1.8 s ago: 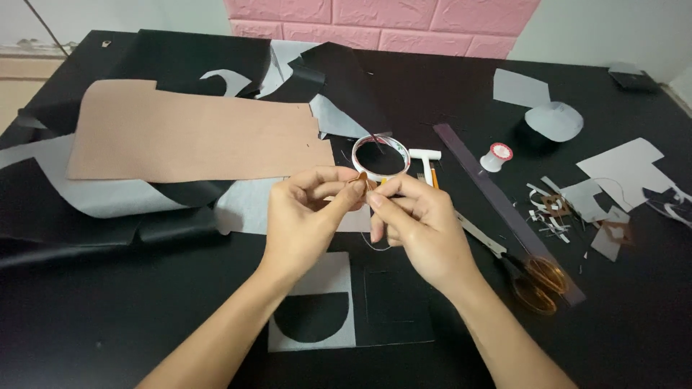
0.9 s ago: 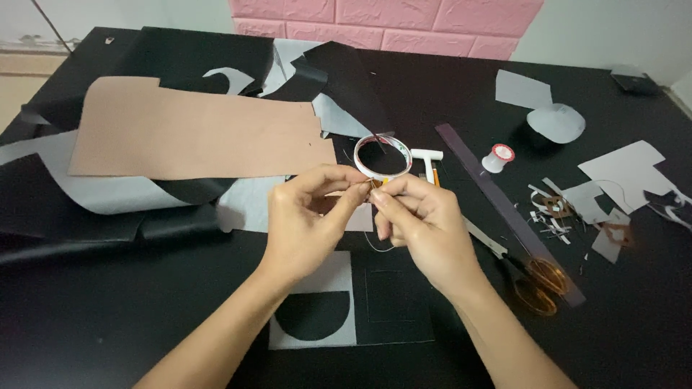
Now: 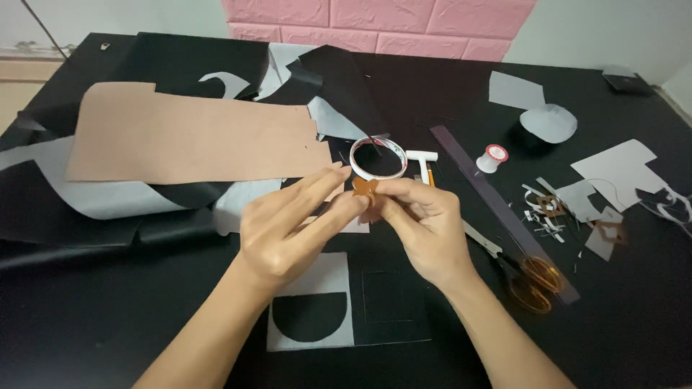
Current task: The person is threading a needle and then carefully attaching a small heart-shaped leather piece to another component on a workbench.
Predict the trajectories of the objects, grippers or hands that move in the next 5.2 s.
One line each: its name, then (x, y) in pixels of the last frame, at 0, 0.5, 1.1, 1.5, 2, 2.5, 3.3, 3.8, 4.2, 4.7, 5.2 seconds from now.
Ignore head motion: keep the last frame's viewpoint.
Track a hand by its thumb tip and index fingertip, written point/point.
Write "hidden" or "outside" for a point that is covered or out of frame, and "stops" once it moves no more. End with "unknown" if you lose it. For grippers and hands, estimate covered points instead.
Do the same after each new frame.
small brown leather piece: (364, 189) (362, 190) (380, 210) (368, 211) (333, 174) (360, 203) (369, 221) (381, 193) (373, 189) (356, 181) (367, 189)
needle with white thread: (360, 216) (357, 230) (376, 243) (382, 218) (378, 187) (372, 246) (372, 257) (372, 240) (369, 236) (371, 223) (374, 225)
left hand: (350, 198)/(369, 202) (346, 185)/(361, 185) (376, 213)/(377, 204) (377, 217)/(377, 205) (331, 174)/(337, 168) (359, 205)/(362, 194) (368, 220)/(378, 207) (379, 202)/(387, 179) (368, 191)/(376, 182) (350, 176)/(358, 168) (358, 185)/(364, 176)
right hand: (373, 201)/(357, 192) (371, 201)/(356, 198) (375, 191)/(363, 188) (440, 158)/(440, 166) (434, 168)/(430, 177) (374, 203)/(368, 191) (377, 211)/(382, 221) (389, 191)/(393, 200) (383, 191)/(363, 191) (391, 183)/(382, 178) (375, 201)/(371, 191)

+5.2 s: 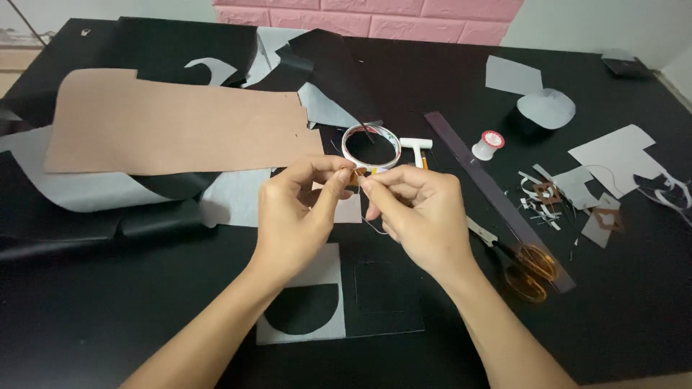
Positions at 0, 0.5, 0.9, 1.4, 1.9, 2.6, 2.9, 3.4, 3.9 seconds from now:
needle with white thread: (365, 213) (365, 215) (365, 217) (364, 218) (364, 218) (363, 218) (363, 215) (362, 217) (352, 196)
right hand: (366, 188)/(363, 178) (366, 191)/(360, 178) (368, 194)/(359, 181) (369, 193)/(359, 185) (368, 194)/(359, 189) (365, 189)/(355, 185) (366, 186)/(355, 182) (362, 188)/(352, 181) (358, 194)/(348, 177)

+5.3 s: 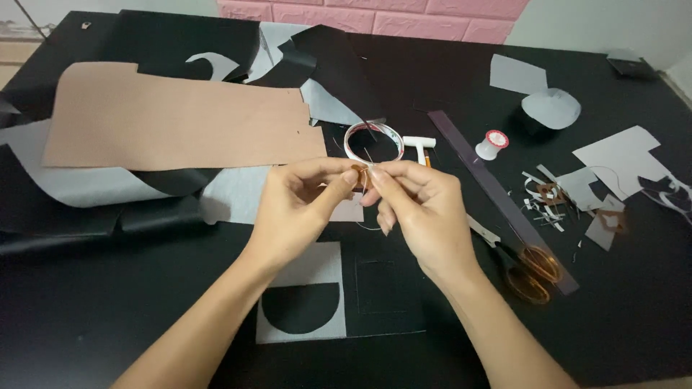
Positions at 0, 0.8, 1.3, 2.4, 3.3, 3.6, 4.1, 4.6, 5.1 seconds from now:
needle with white thread: (365, 189) (364, 193) (362, 204) (366, 200) (364, 202) (363, 201) (364, 203) (368, 199) (369, 214)
left hand: (361, 171)/(368, 161) (365, 172)/(367, 161) (366, 177)/(366, 164) (353, 169)/(354, 158) (352, 171)/(358, 158) (353, 172)/(359, 158) (345, 178)/(358, 166) (359, 188)/(355, 149) (353, 173)/(356, 162)
right hand: (375, 176)/(361, 169) (376, 176)/(362, 170) (375, 174)/(361, 173) (376, 181)/(360, 193) (377, 184)/(358, 186) (377, 185)/(358, 181) (375, 183)/(357, 175) (382, 179)/(364, 169) (375, 177)/(358, 163)

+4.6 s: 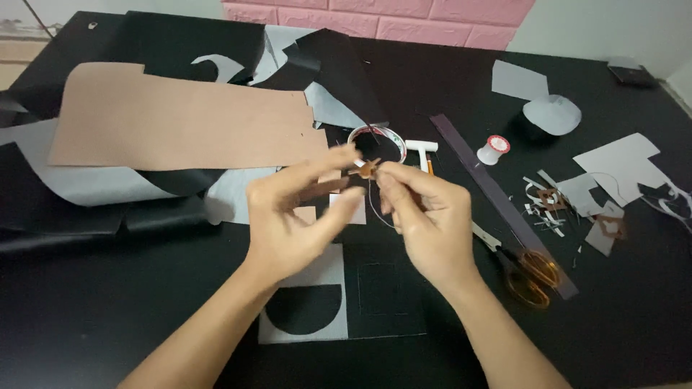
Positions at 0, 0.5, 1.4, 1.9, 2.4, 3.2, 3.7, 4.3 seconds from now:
small brown leather piece: (367, 170) (364, 179) (365, 183) (365, 196) (373, 173) (385, 170) (364, 184) (359, 178)
needle with white thread: (371, 202) (372, 217) (371, 223) (372, 224) (376, 191) (364, 199) hidden hidden
left hand: (363, 191)/(360, 153) (357, 176)/(360, 165) (354, 176)/(366, 169) (363, 181)/(373, 182) (351, 161)/(358, 149) (357, 165)/(368, 168) (368, 179)/(371, 166) (354, 176)/(365, 170)
right hand: (385, 183)/(368, 173) (379, 181)/(362, 167) (378, 184)/(361, 175) (380, 188)/(358, 184) (387, 176)/(374, 168) (389, 179)/(378, 163) (367, 187)/(357, 178) (368, 182)/(365, 166)

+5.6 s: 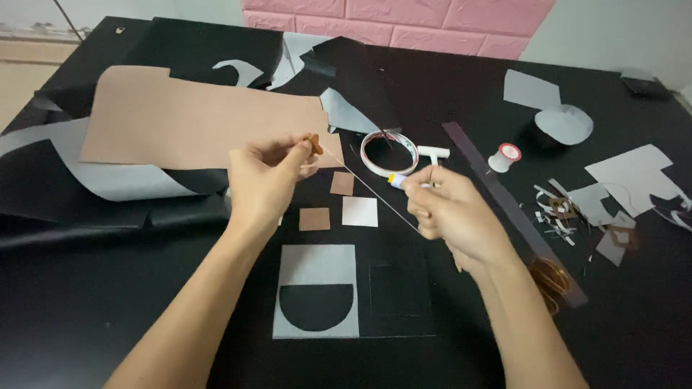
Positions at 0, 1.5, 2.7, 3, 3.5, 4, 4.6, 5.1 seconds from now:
small brown leather piece: (314, 145) (376, 191) (371, 184) stops
needle with white thread: (371, 190) (379, 211) stops
left hand: (309, 140)/(307, 133) (380, 189)/(382, 176) (372, 177)/(370, 167) (371, 178)/(371, 169) (371, 178)/(370, 171) (371, 181)/(375, 175) (378, 177)/(376, 168) (376, 175)/(374, 165)
right hand: (405, 187)/(400, 186) (392, 183)/(382, 180) (393, 186)/(381, 183) (390, 189)/(377, 191) (390, 188)/(377, 193) (392, 189)/(380, 194) (392, 186)/(378, 190) (393, 187)/(378, 189)

